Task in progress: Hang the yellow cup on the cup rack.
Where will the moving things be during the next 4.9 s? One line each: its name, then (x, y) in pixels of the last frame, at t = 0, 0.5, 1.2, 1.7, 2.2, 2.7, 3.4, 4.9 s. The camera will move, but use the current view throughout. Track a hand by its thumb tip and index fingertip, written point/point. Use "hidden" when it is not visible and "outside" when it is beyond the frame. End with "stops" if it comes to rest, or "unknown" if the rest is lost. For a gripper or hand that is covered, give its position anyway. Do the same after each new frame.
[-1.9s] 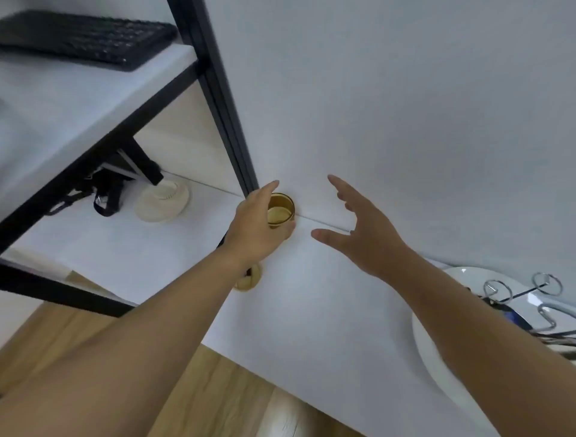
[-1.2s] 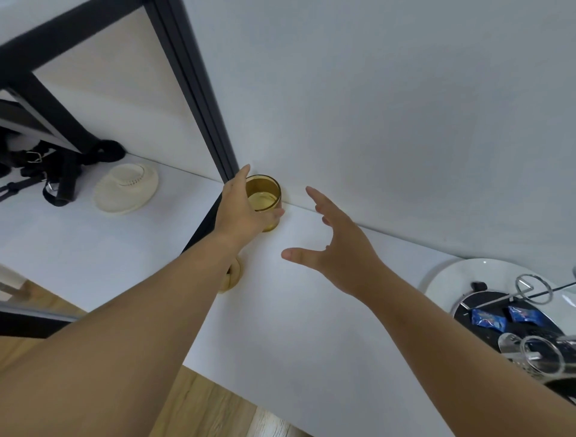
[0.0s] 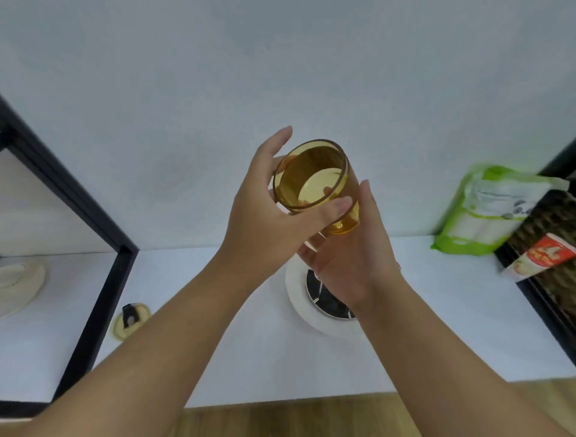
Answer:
yellow glass cup with brown sleeve: (319, 187) (425, 237) (389, 284) (362, 295) (358, 299) (354, 301) (336, 284) (340, 292)
metal cup rack with round base: (333, 288) (333, 288) (346, 282) (342, 281) (344, 282) (344, 282) (349, 282) (353, 285)
left hand: (355, 207)/(299, 133) (306, 263)/(313, 251) (329, 273)/(318, 265) (325, 272)/(318, 263) (325, 271)/(316, 261) (324, 268)/(315, 258) (314, 259)/(306, 244) (333, 287)/(317, 264)
right hand: (369, 187)/(322, 187) (453, 218)/(432, 220) (369, 283)/(382, 237) (347, 299)/(353, 254) (344, 305)/(348, 262) (338, 307)/(348, 259) (354, 303)/(349, 264) (360, 293)/(358, 274)

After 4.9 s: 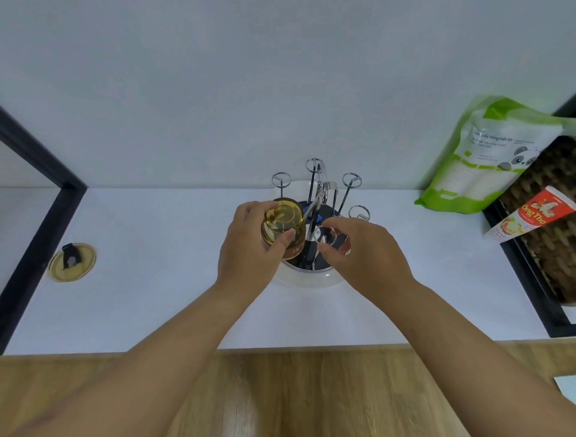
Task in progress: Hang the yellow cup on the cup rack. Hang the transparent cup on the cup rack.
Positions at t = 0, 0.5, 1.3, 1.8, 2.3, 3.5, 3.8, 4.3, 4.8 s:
yellow glass cup with brown sleeve: (284, 228) (290, 197) (290, 197) hidden hidden hidden hidden hidden hidden
left hand: (291, 232)/(275, 205) (267, 169)/(260, 146) unknown
right hand: (320, 239)/(321, 219) (318, 178)/(323, 148) unknown

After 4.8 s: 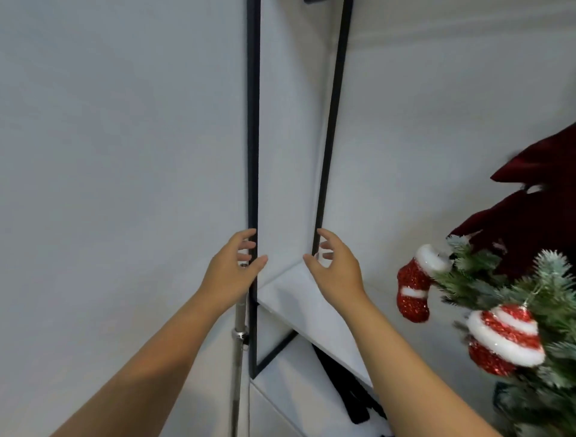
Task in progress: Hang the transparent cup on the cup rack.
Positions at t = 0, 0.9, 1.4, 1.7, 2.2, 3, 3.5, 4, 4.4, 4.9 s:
transparent cup with cartoon face: (324, 271) (324, 271) (323, 264) (326, 265) (343, 260) (420, 157) outside hidden hidden hidden
left hand: (264, 256)/(256, 231) (321, 271)/(315, 253) (331, 270)/(313, 242) (338, 271)/(323, 241) (357, 266)/(344, 227) (449, 145)/(429, 47) unknown
right hand: (307, 254)/(319, 229) (330, 277)/(345, 260) (331, 266)/(350, 251) (337, 273)/(357, 260) (352, 277)/(380, 264) (384, 168)/(459, 119) unknown

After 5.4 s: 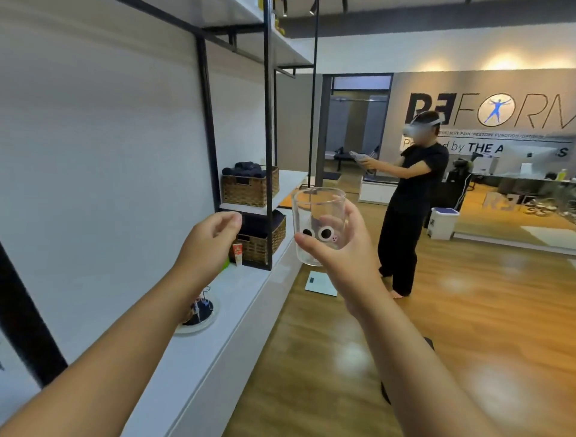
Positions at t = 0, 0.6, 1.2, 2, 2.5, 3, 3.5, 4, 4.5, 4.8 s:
yellow glass cup with brown sleeve: (181, 309) (181, 309) (181, 309) (181, 309) (181, 309) (184, 304) (189, 305) (193, 305) stops
transparent cup with cartoon face: (320, 226) (275, 212) (244, 198) (229, 222) (215, 249) (218, 272) (212, 277) (205, 288) (204, 293) (204, 295)
left hand: (236, 213)/(244, 214) (241, 212)/(242, 212) (212, 186)/(211, 191) (236, 212)/(206, 206) (187, 268)/(179, 267) (191, 294)/(178, 293) (191, 299)/(180, 297) stops
right hand: (294, 236)/(332, 193) (266, 224)/(279, 198) (238, 206)/(242, 186) (236, 218)/(225, 220) (226, 243)/(216, 249) (226, 264)/(219, 270) (213, 271)/(210, 263) (203, 290)/(194, 273) (203, 297)/(191, 280) (203, 298)/(188, 282)

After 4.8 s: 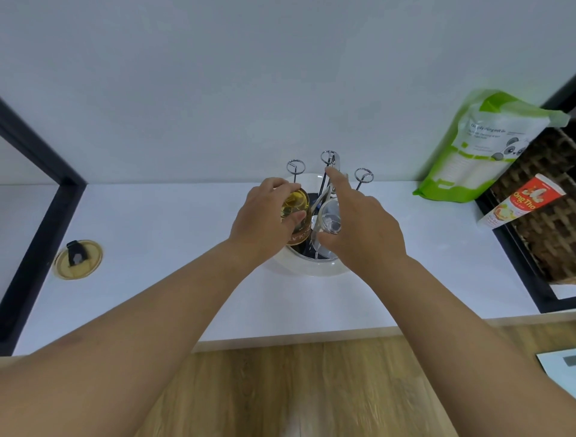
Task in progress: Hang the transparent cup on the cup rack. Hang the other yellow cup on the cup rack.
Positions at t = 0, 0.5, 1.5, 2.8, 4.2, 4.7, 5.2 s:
yellow glass cup with brown sleeve: (296, 216) (296, 215) (299, 176) (299, 176) (299, 176) (299, 176) hidden
transparent cup with cartoon face: (331, 226) (325, 230) (313, 225) (297, 215) hidden hidden hidden
left hand: (300, 210)/(295, 183) (302, 210)/(296, 183) (315, 223)/(304, 193) (306, 226)/(287, 176) unknown
right hand: (325, 230)/(331, 167) (315, 231)/(326, 163) (331, 239)/(334, 179) (331, 226)/(325, 188) unknown

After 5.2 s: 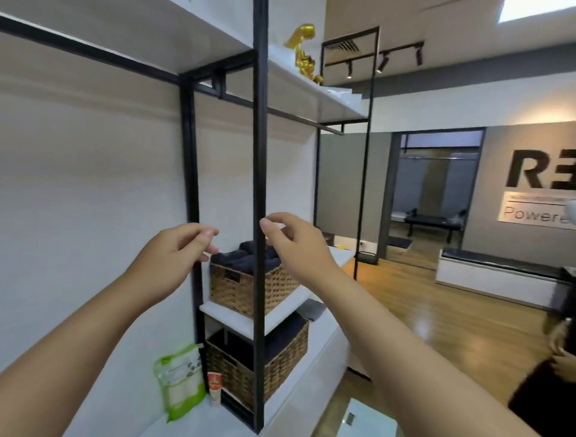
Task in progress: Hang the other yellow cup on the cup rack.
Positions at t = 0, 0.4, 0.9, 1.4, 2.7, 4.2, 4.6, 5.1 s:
left hand: (207, 228)/(219, 232) (389, 257)/(400, 261) outside outside unknown
right hand: (263, 218)/(263, 217) (456, 245)/(451, 239) outside outside unknown

